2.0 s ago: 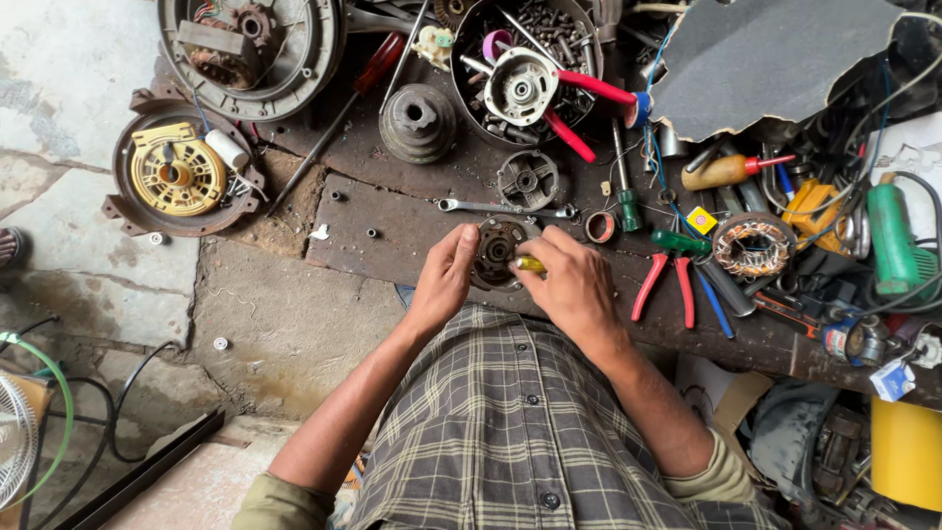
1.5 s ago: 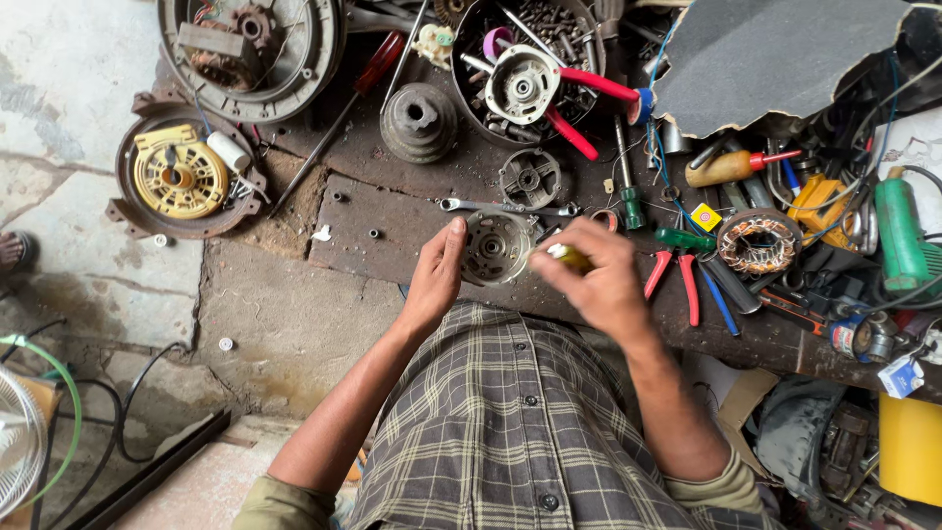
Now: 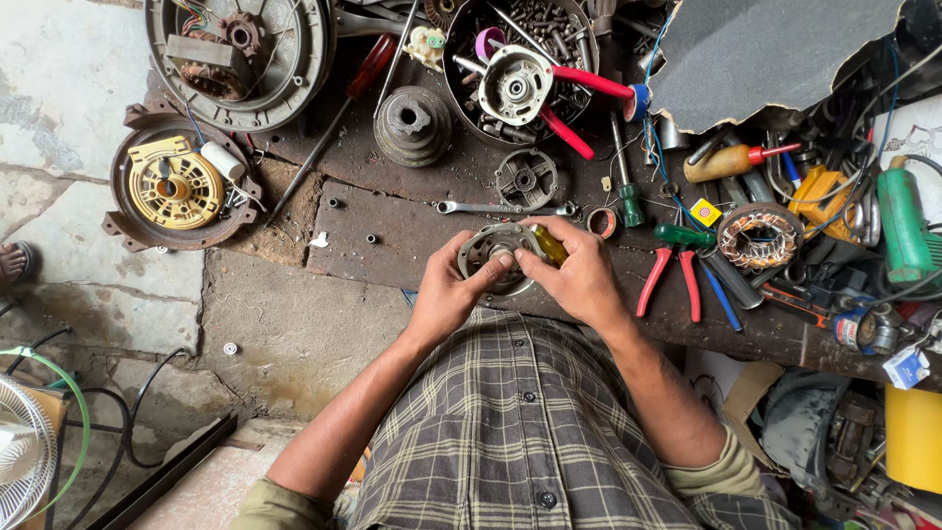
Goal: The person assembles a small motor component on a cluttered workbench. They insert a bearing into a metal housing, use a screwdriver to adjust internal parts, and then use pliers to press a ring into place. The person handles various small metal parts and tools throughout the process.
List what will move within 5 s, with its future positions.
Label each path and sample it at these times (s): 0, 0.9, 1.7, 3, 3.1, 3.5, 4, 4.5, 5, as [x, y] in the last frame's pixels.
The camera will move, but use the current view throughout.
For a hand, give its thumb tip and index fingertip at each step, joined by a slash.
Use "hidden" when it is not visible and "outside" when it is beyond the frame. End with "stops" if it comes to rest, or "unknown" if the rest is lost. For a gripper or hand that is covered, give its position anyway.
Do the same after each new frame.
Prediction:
round cast metal motor housing: [499, 259] [499, 265] [494, 259] [485, 262] [484, 260] [481, 261] [454, 244] [461, 243] [466, 249]
small yellow-handled screwdriver: [548, 244] [543, 248] [544, 237] [524, 282] [528, 278] [532, 275] [629, 251] [636, 262] [644, 273]
left hand: [509, 260]/[502, 253] [490, 259]/[495, 263] [489, 254]/[498, 252] [490, 258]/[478, 254] [490, 259]/[477, 254] [489, 260]/[476, 247] [459, 241]/[455, 228] [407, 222]/[458, 221] [411, 230]/[465, 228]
right hand: [520, 253]/[524, 226] [503, 266]/[509, 233] [524, 246]/[525, 224] [510, 290]/[528, 277] [513, 286]/[529, 272] [519, 279]/[531, 263] [619, 249]/[625, 227] [605, 262]/[610, 241] [568, 278]/[570, 253]

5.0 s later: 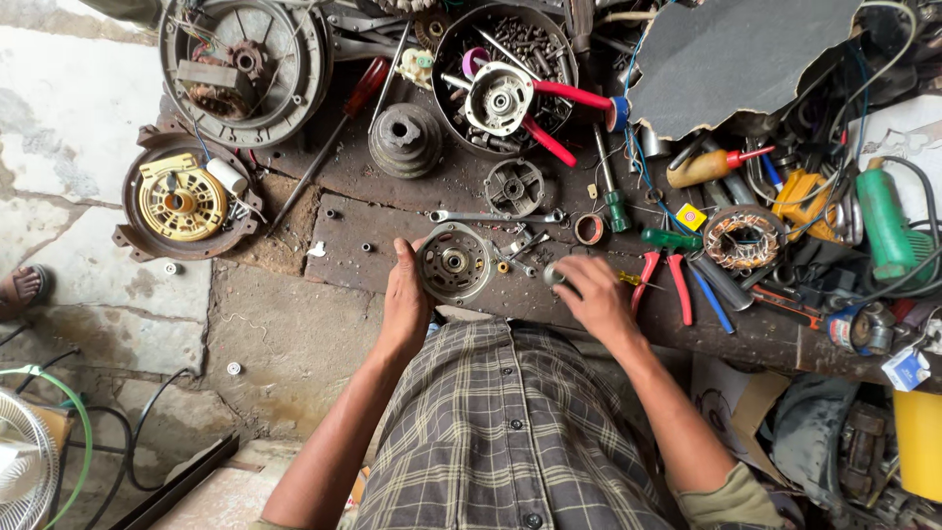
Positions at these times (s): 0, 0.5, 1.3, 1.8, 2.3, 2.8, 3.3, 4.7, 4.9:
round cast metal motor housing: [453, 261] [464, 269] [455, 270] [470, 276] [485, 283] [481, 285] [482, 287] [490, 286] [490, 286]
small round metal bearing cap: [555, 274] [550, 250] hidden hidden hidden hidden hidden hidden hidden
small metal retaining ring: hidden hidden hidden hidden [527, 297] [525, 292] [530, 276] [487, 282] [487, 281]
left hand: [398, 243]/[452, 241] [408, 249]/[461, 246] [405, 251]/[455, 254] [425, 254]/[468, 262] [442, 257]/[481, 262] [439, 261]/[477, 265] [439, 262]/[478, 270] [453, 259]/[491, 276] [454, 258]/[491, 276]
right hand: [558, 288]/[559, 263] [553, 267]/[564, 234] [546, 265]/[551, 244] [540, 297]/[542, 294] [528, 301]/[537, 297] [530, 299]/[537, 292] [544, 286]/[540, 272] [496, 289]/[496, 278] [498, 289]/[495, 276]

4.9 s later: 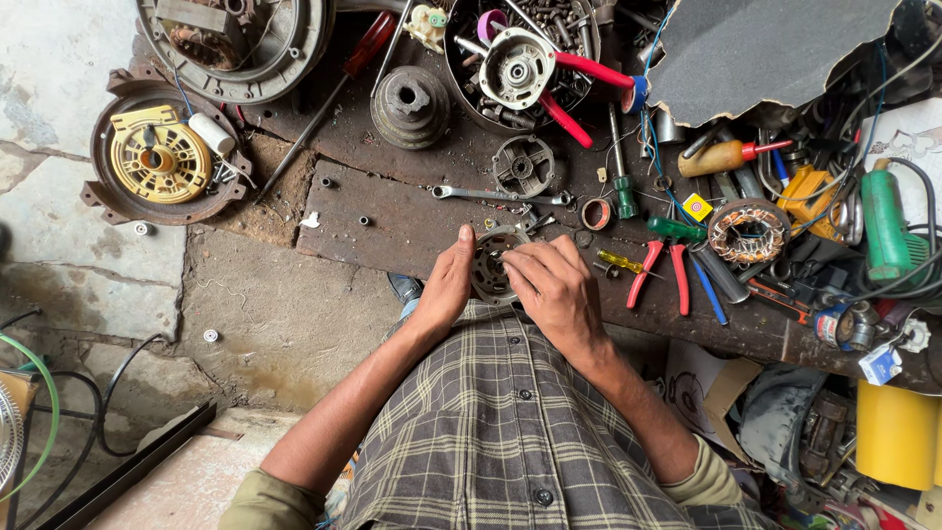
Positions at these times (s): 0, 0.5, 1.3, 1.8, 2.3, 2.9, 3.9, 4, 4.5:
left hand: [464, 232]/[498, 254] [461, 232]/[495, 255] [463, 232]/[497, 256] [465, 229]/[494, 257] [492, 253]/[497, 251] [483, 234]/[498, 246] stops

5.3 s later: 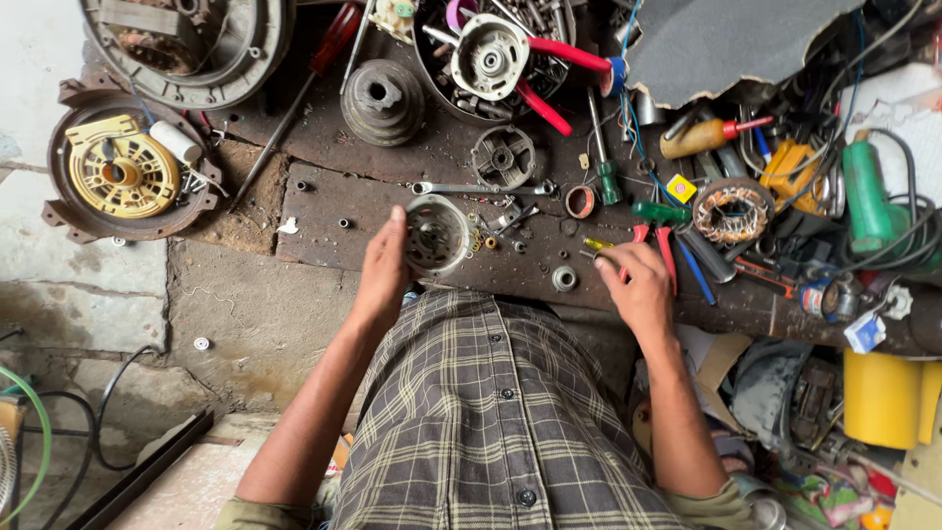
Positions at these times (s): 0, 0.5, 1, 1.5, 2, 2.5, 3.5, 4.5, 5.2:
round cast metal motor housing: [434, 236] [462, 238] [465, 245] [468, 246] [468, 247] [466, 245] [466, 247] [483, 246] [470, 240]
small round metal bearing cap: [564, 277] [565, 263] [466, 249] [466, 248] [472, 248] [466, 242] [468, 242] [482, 237] [470, 239]
left hand: [396, 215]/[433, 219] [414, 208]/[460, 219] [418, 218]/[465, 230] [422, 223]/[466, 230] [463, 239]/[468, 232] [459, 245]/[466, 227] [461, 250]/[464, 226] [468, 249]/[474, 219] [450, 239]/[460, 216]
right hand: [598, 260]/[603, 246] [561, 275]/[569, 247] [468, 269]/[467, 236] [467, 270]/[462, 236] [480, 265]/[470, 233] [476, 266]/[472, 241] [479, 259]/[504, 202] [480, 247]/[487, 219] [472, 256]/[476, 219]

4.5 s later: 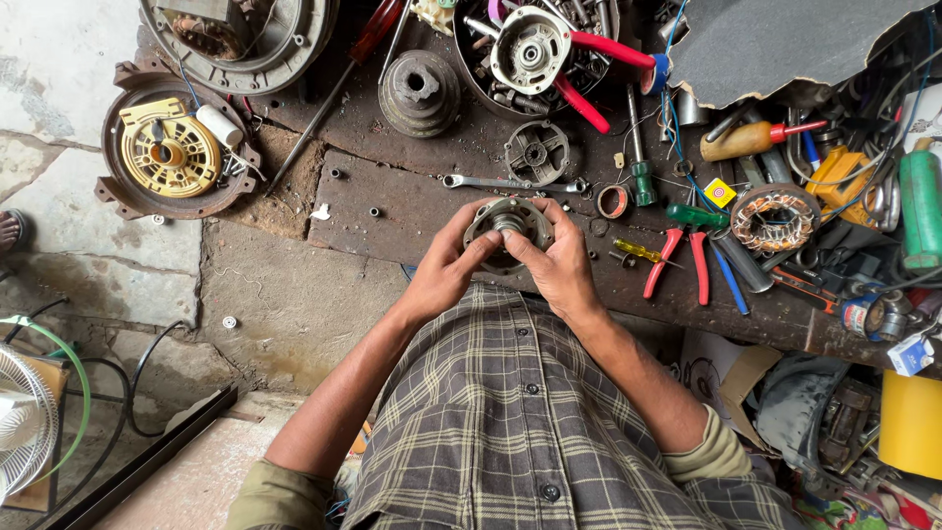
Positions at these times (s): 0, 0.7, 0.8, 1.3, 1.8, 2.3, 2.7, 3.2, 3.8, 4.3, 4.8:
small round metal bearing cap: [508, 225] [495, 226] [497, 228] [535, 230] [525, 237] [499, 237] [498, 237] [498, 233] [499, 231] [499, 236] [549, 222]
left hand: [493, 236]/[501, 206] [476, 225]/[487, 203] [475, 222]/[491, 204] [491, 233]/[490, 210] [483, 226]/[491, 209] [469, 219]/[498, 210] [468, 219]/[497, 212] [488, 230]/[496, 212] stops
right hand: [505, 235]/[514, 207] [497, 243]/[504, 205] [494, 242]/[504, 205] [536, 241]/[541, 211] [520, 249]/[534, 216] [498, 251]/[507, 218] [500, 254]/[506, 220] [500, 257]/[502, 237] [503, 256]/[502, 234] [504, 261]/[512, 215] [552, 242]/[550, 209]

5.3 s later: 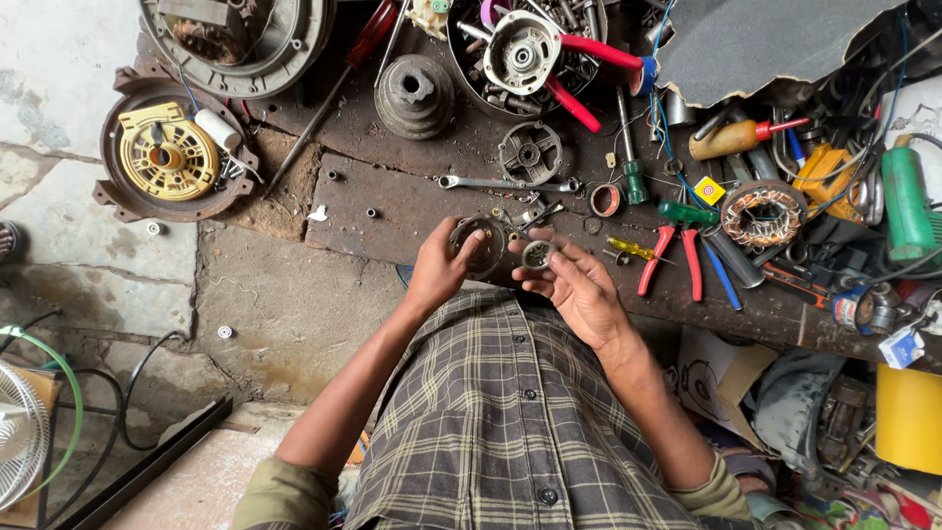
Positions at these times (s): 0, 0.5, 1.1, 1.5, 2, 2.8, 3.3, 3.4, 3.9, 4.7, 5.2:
small round metal bearing cap: [537, 256] [529, 263] [462, 249] [448, 250] [425, 215] stops
small metal retaining ring: hidden hidden hidden hidden [513, 225] [479, 231] [477, 234] [476, 232] hidden hidden hidden
left hand: [481, 236]/[469, 224] [482, 234]/[465, 201] [462, 276]/[458, 234] [445, 281]/[445, 235] [438, 237]/[425, 203] [484, 253]/[475, 230] [483, 257]/[474, 232] [483, 258]/[475, 234] [485, 258]/[476, 230] [486, 257]/[470, 230] [488, 258]/[469, 233]
right hand: [556, 255]/[533, 231] [533, 266]/[527, 237] [467, 268]/[468, 255] [448, 276]/[455, 260] [526, 233]/[525, 222] [489, 233]/[486, 224] [491, 241]/[483, 232] stops

